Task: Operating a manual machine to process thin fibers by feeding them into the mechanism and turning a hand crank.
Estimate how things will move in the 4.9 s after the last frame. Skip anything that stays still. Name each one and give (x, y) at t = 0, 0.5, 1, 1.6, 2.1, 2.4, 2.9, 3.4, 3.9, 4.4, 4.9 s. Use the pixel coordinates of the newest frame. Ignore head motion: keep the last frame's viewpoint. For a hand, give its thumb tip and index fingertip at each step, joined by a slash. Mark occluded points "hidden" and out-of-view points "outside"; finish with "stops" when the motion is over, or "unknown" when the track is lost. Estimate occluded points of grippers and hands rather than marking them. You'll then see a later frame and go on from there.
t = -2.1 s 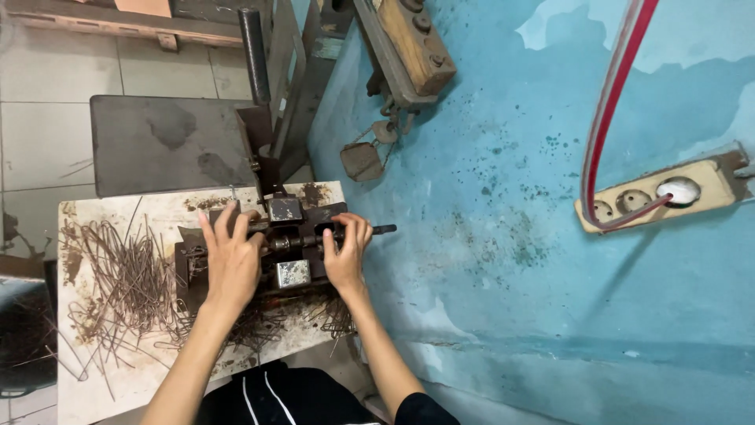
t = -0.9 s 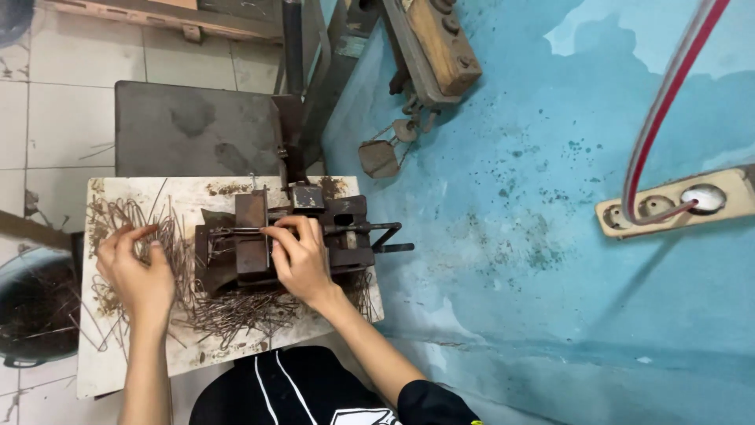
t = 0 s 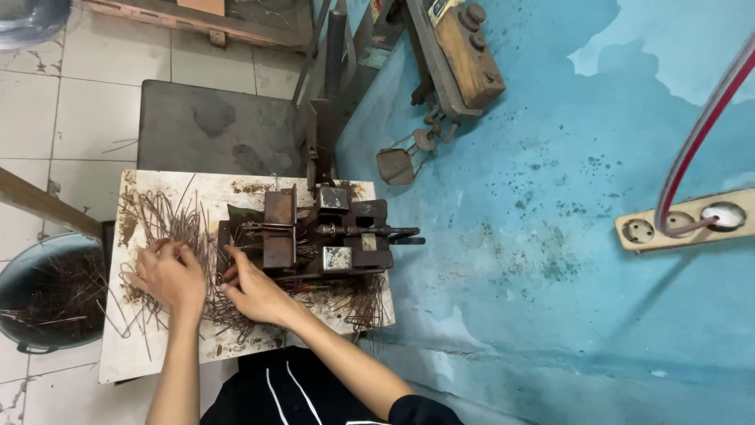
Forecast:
metal hand crank: (405, 235) (405, 235) (405, 235) (405, 235) (405, 235) (405, 235) (405, 235) (403, 237) (405, 239) (412, 238) (394, 205)
thin bent copper wire: hidden (210, 234) (303, 231) (297, 228) (297, 228) (294, 228) (298, 229) (297, 229) hidden hidden hidden
left hand: (186, 250)/(182, 248) (162, 218)/(179, 219) (271, 242)/(269, 219) (267, 258)/(284, 219) (263, 251)/(288, 212) (277, 249)/(287, 213) (314, 244)/(277, 207) (292, 258)/(303, 224) (292, 250)/(304, 226) (301, 254)/(294, 211) (301, 261)/(292, 213)
right hand: (223, 292)/(225, 251) (264, 242)/(268, 221) (349, 227)/(350, 239) (325, 221)/(332, 227) (319, 233)/(324, 239) (307, 270)/(301, 275) (308, 283)/(307, 269) (412, 231)/(410, 234) (406, 226)/(405, 229) (402, 227)/(400, 236) (401, 219)/(399, 219)

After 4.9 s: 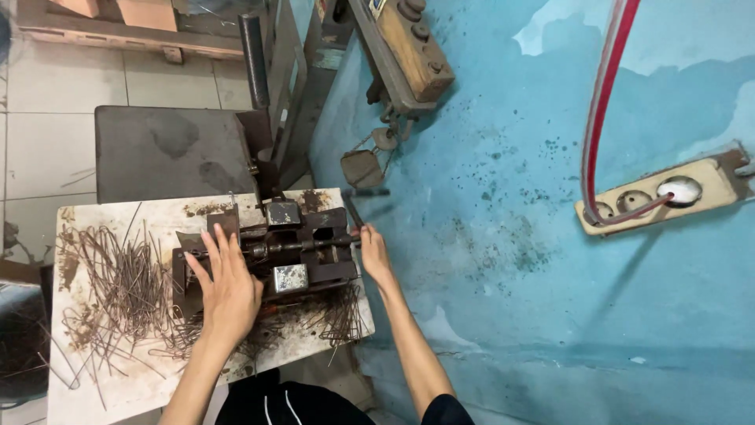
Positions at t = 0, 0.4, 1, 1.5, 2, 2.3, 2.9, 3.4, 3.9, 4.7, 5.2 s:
metal hand crank: (353, 213) (356, 202) (360, 242) (360, 250) (357, 252) (367, 273) (357, 202) (366, 272) (370, 205) (380, 271) (370, 197)
hinged clamp lever with black handle: (260, 110) (260, 110) (260, 112) (293, 176) (296, 276) (298, 272) (295, 263) (297, 260) (294, 263) stops
left hand: (252, 285)/(235, 236) (252, 284)/(233, 237) (262, 158)/(230, 129) (313, 197)/(271, 162) (306, 331)/(325, 332) (321, 402)/(356, 315) (352, 299)/(343, 264) (355, 303)/(344, 269) (350, 301)/(340, 258) (317, 302)/(336, 252) (318, 294)/(334, 251)
right hand: (362, 227)/(363, 226) (362, 225)/(354, 223) (356, 233)/(358, 235) (361, 227)/(353, 241) (359, 280)/(361, 272) (391, 300)/(393, 300) (361, 183)/(372, 145) (382, 316)/(379, 299) (399, 183)/(409, 148) (407, 294)/(408, 297) (396, 168)/(394, 139)

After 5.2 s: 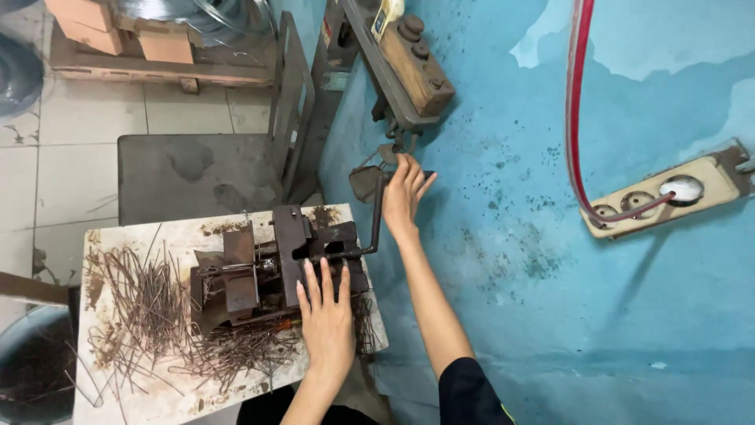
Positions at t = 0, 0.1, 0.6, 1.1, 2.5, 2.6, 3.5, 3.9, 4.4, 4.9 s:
metal hand crank: (377, 213) (372, 211) (376, 252) (382, 290) (375, 284) (380, 288) (388, 285) (369, 269) (382, 289) (382, 289)
hinged clamp lever with black handle: (302, 277) (303, 275) (304, 278) (307, 276) (304, 279) (304, 278) (301, 282) (302, 282) (310, 287) (279, 143)
left hand: (330, 310)/(344, 267) (328, 308)/(342, 265) (330, 313)/(339, 272) (336, 312)/(343, 277) (341, 311)/(344, 286) (340, 315)/(345, 285) (339, 323)/(345, 292) (357, 324)/(348, 292) (247, 299)/(264, 282) (287, 291)/(291, 276)
right hand: (402, 184)/(399, 156) (389, 187)/(390, 154) (363, 257)/(360, 248) (410, 329)/(401, 317) (389, 321)/(384, 310) (407, 325)/(396, 317) (413, 324)/(411, 314) (365, 306)/(371, 286) (306, 347)/(323, 332) (265, 111)/(269, 101)

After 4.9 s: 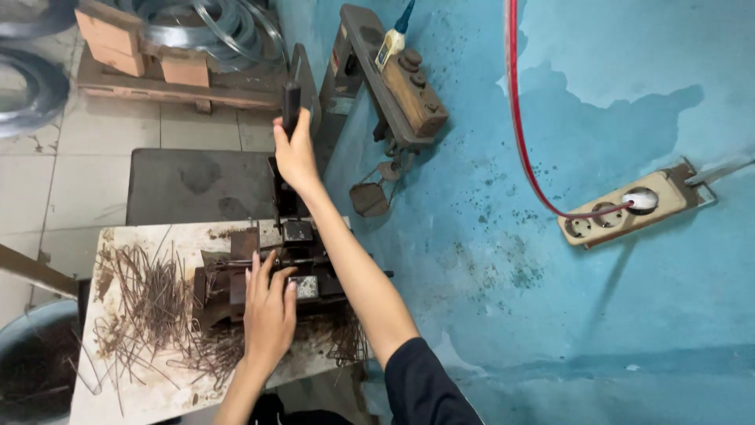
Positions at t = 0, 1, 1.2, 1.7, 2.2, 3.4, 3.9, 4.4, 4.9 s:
metal hand crank: (380, 272) (374, 272) (375, 274) (375, 251) (374, 266) stops
left hand: (290, 283)/(294, 271) (320, 294)/(324, 251) (322, 296)/(326, 251) (298, 277)/(294, 247) (204, 293)/(189, 270) (251, 279)/(248, 263) (167, 327)/(137, 316) (165, 346)/(153, 330) (166, 316)/(146, 297)
right hand: (279, 126)/(283, 118) (363, 254)/(359, 262) (369, 257)/(371, 268) (363, 249)/(366, 245) (270, 275)/(269, 261) (279, 265)/(275, 253) (175, 319)/(165, 287) (173, 336)/(168, 334) (205, 322)/(199, 320)

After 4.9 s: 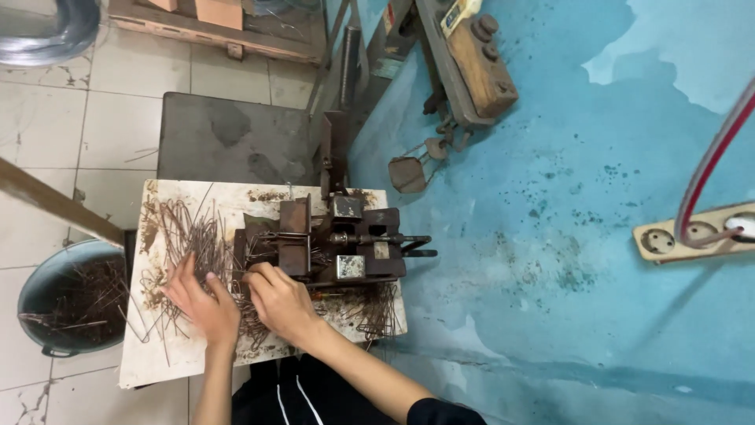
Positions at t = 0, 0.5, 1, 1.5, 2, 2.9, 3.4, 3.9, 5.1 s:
thin bent copper wire: hidden (326, 237) (319, 233) (326, 233) (324, 242) (319, 239) (313, 237) (317, 241) (307, 238)
left hand: (212, 274)/(194, 254) (317, 260)/(316, 245) (332, 238)/(328, 236) (279, 253)/(262, 228) (318, 268)/(305, 231) (318, 275)/(304, 231) (325, 270)/(301, 226) (312, 265)/(307, 227) (311, 269)/(315, 227)
right hand: (252, 287)/(246, 284) (343, 242)/(358, 211) (342, 265)/(332, 266) (369, 247)/(365, 245) (354, 245)/(353, 247) (330, 243)/(340, 237) (322, 241)/(336, 243) (308, 298)/(309, 268) (415, 240)/(426, 234)

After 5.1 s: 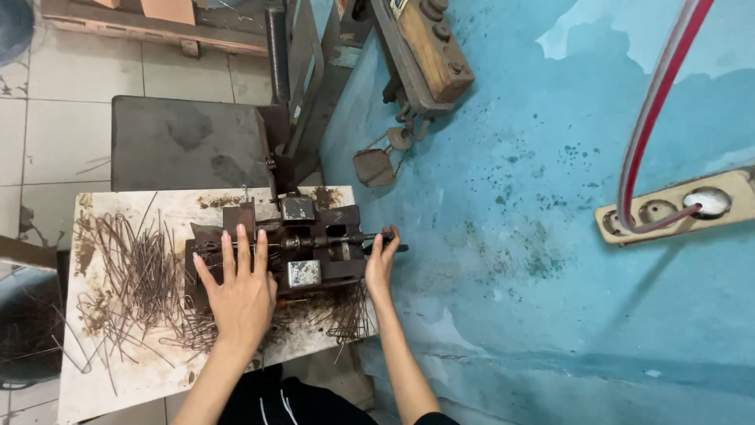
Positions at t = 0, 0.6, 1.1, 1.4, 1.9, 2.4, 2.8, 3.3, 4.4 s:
metal hand crank: (380, 242) (383, 242) (380, 244) (381, 246) (384, 196) (373, 241) (374, 240) (377, 239) (375, 191)
hinged clamp lever with black handle: (280, 104) (280, 104) (280, 104) (280, 104) (280, 104) (280, 104) (278, 111) (316, 192) (309, 253)
left hand: (265, 278)/(263, 232) (256, 274)/(264, 235) (265, 278)/(237, 233) (265, 273)/(242, 233) (263, 279)/(247, 233) (267, 277)/(246, 234) (279, 137)/(250, 121) (337, 200)/(311, 161) (359, 306)/(352, 253)
right hand: (380, 236)/(393, 227) (378, 235)/(387, 227) (374, 234)/(377, 230) (381, 231)/(385, 265) (380, 224)/(378, 206) (370, 229)/(368, 246) (372, 226)/(374, 245) (368, 241)/(374, 232) (388, 169)/(402, 132)

